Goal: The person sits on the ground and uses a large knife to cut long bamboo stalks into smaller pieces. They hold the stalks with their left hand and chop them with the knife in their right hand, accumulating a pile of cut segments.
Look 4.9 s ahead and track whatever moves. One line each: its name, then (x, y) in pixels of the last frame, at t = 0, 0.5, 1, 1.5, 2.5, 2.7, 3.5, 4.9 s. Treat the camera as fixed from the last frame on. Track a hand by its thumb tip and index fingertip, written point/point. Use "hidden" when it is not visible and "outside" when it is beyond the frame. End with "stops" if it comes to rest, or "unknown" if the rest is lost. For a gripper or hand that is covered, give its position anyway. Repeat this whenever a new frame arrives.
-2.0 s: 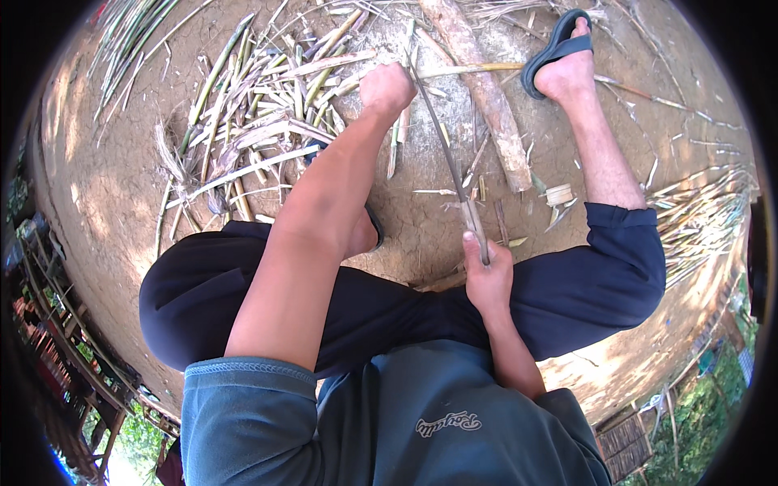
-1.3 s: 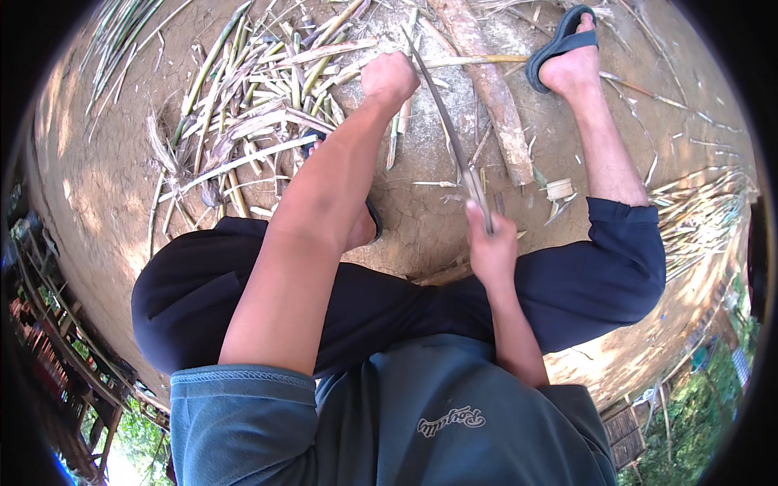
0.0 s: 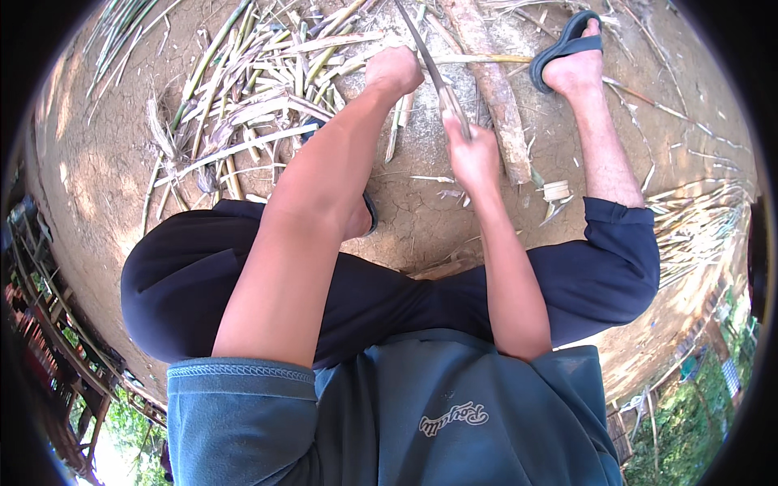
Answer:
hand saw with wooden handle: (432, 67) (434, 73) (435, 79) (436, 83) (436, 89) (446, 127) (459, 159) (445, 134)
left hand: (410, 72)/(401, 70) (407, 67)/(398, 66) (404, 67)/(397, 65) (411, 67)/(395, 66) (410, 64)/(396, 62) (411, 66)/(396, 62) (398, 60)/(394, 63) (393, 74)/(390, 72)
right hand: (448, 128)/(452, 162) (446, 122)/(447, 155) (450, 138)/(453, 168) (451, 138)/(453, 167) (449, 148)/(448, 166) (462, 190)/(461, 204) (474, 231)/(474, 240) (462, 194)/(464, 223)

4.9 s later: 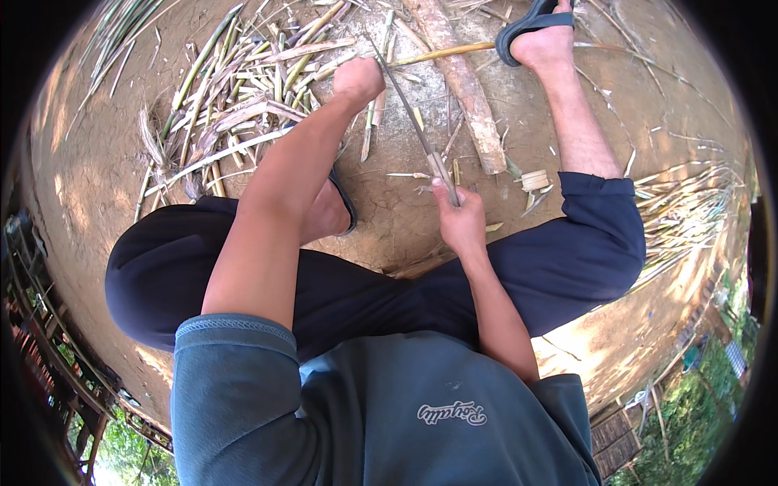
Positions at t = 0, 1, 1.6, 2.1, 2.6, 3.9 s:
hand saw with wooden handle: (417, 125) (414, 119) (407, 103) (408, 102) (412, 112) (424, 129)
right hand: (436, 181)/(441, 211) (433, 177)/(438, 204) (426, 155)/(431, 181) (426, 150)/(431, 172) (429, 162)/(433, 179) (448, 190)/(459, 221)

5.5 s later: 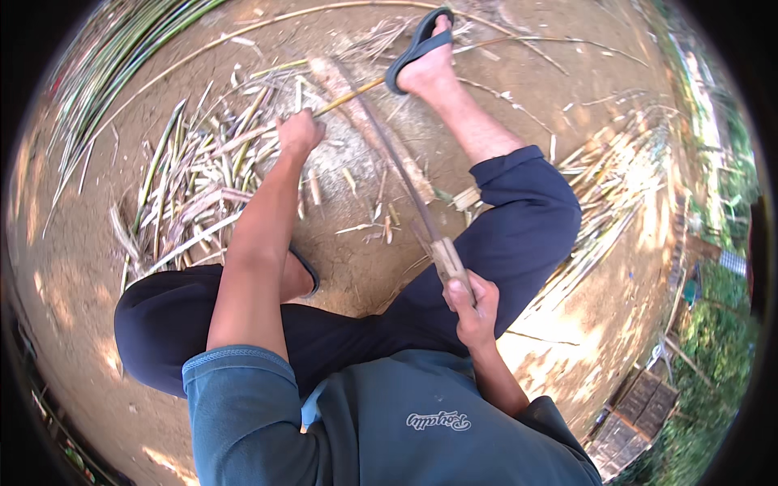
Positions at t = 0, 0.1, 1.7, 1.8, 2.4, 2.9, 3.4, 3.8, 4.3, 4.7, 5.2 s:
hand saw with wooden handle: (416, 200) (519, 158) (645, 181) (622, 121) (563, 96) (618, 156) (595, 142) (575, 143) (582, 139) (594, 141) (475, 73)
yellow bamboo stalk: (368, 86) (389, 71) hidden hidden hidden hidden hidden hidden hidden hidden hidden
long pale dry bamboo stalk: (310, 11) (310, 11) (310, 11) (310, 11) (256, 33) (284, 53) (332, 62) (336, 82) (382, 19) outside hidden
left hand: (322, 128)/(310, 119) (329, 113)/(315, 109) (241, 77)/(240, 75) (203, 91)/(204, 85) (255, 36)/(248, 33) outside (287, 110)/(263, 92) (232, 192)/(211, 191) (219, 138)/(208, 143) outside/(201, 6) outside
right hand: (452, 280)/(455, 300) (518, 307)/(498, 316) (592, 267)/(572, 276) (579, 210)/(559, 225) (543, 190)/(527, 192) (563, 237)/(545, 243) (556, 226)/(532, 233) (547, 224)/(524, 228) (551, 222)/(530, 224) (567, 226)/(547, 231) (468, 92)/(467, 103)

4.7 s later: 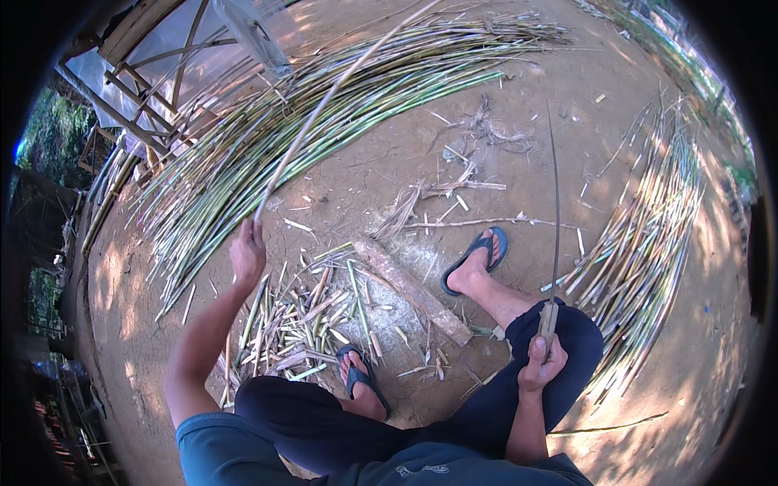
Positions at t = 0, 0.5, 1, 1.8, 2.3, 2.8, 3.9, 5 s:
hand saw with wooden handle: (556, 249) (450, 237) (355, 199) (357, 208) (359, 202) (362, 189) (378, 236) (386, 237)
bunch of green bamboo stalks: hidden hidden (293, 168) (303, 157) (306, 165) (320, 202) (320, 264) (315, 308)
left hand: (258, 221)/(255, 225) (316, 174)/(316, 168) (266, 211)/(253, 193) (284, 177)/(270, 159) (286, 182)/(275, 171) (318, 211)/(305, 202) (321, 293)/(311, 269) (370, 377)/(363, 371)
right hand: (543, 338)/(536, 345) (447, 257)/(453, 263) (364, 242)/(373, 241) (366, 248)/(374, 245) (367, 244)/(375, 243) (368, 237)/(378, 238) (391, 273)/(400, 271) (392, 260)/(399, 256)

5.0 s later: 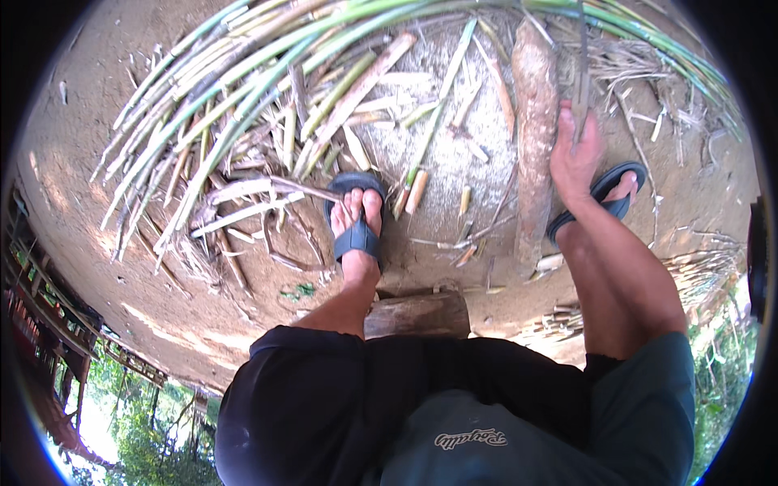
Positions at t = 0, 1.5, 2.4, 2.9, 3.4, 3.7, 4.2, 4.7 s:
hand saw with wooden handle: (583, 67) (714, 384) (641, 464) (486, 364) (451, 326) (457, 305) (409, 298) (406, 331)
bunch of green bamboo stalks: (322, 34) (593, 43) (305, 32) stops
single green bamboo stalk: hidden (684, 168) (493, 109) (507, 93) (505, 84) (513, 103) (462, 100) (468, 104)
left hand: (371, 210)/(364, 191) (682, 149)/(682, 67) (397, 110)/(386, 84) (365, 110)/(358, 93) (355, 107)/(334, 96) (370, 104)/(352, 85) (280, 69)/(310, 84) (336, 100)/(331, 113)
right hand: (564, 109)/(568, 105) (678, 356)/(684, 325) (520, 441)/(533, 399) (472, 407)/(468, 398) (459, 383)/(463, 371) (463, 356)/(465, 342) (433, 345)/(431, 343) (432, 377)/(429, 374)

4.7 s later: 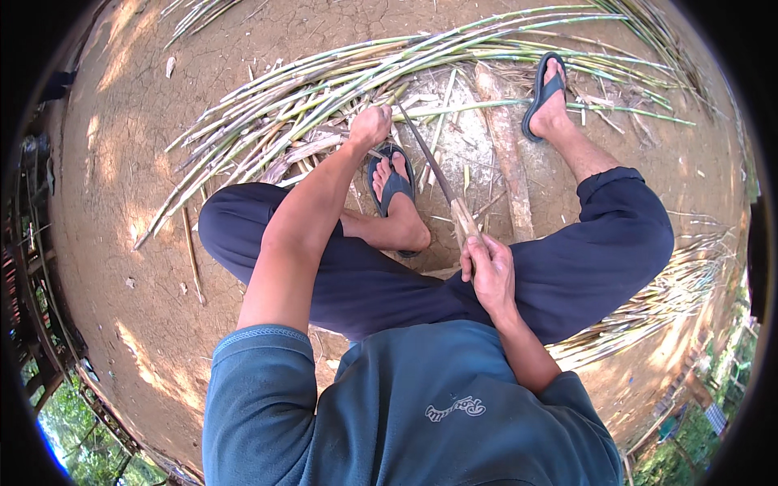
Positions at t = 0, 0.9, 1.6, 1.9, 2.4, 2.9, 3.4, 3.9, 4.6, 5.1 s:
hand saw with wooden handle: (441, 180) (449, 188) (442, 179) (443, 174) (437, 159) (442, 158) (451, 178) (466, 200) (445, 164) (447, 166)
left hand: (387, 105)/(379, 123) (405, 136)/(392, 129) (398, 130)/(387, 129) (398, 129)/(388, 128) (397, 136)/(391, 135) (399, 139)/(392, 137) (397, 144)/(390, 143) (398, 135)/(390, 135) (397, 139)/(390, 139) (404, 132)/(396, 124)
right hand: (469, 237)/(465, 258) (476, 246)/(479, 270) (462, 231)/(471, 254) (462, 221)/(468, 239) (456, 202)/(465, 218) (463, 200)/(470, 220) (474, 229)/(481, 244) (496, 255)/(500, 273) (466, 203)/(472, 221) (469, 209)/(473, 226)

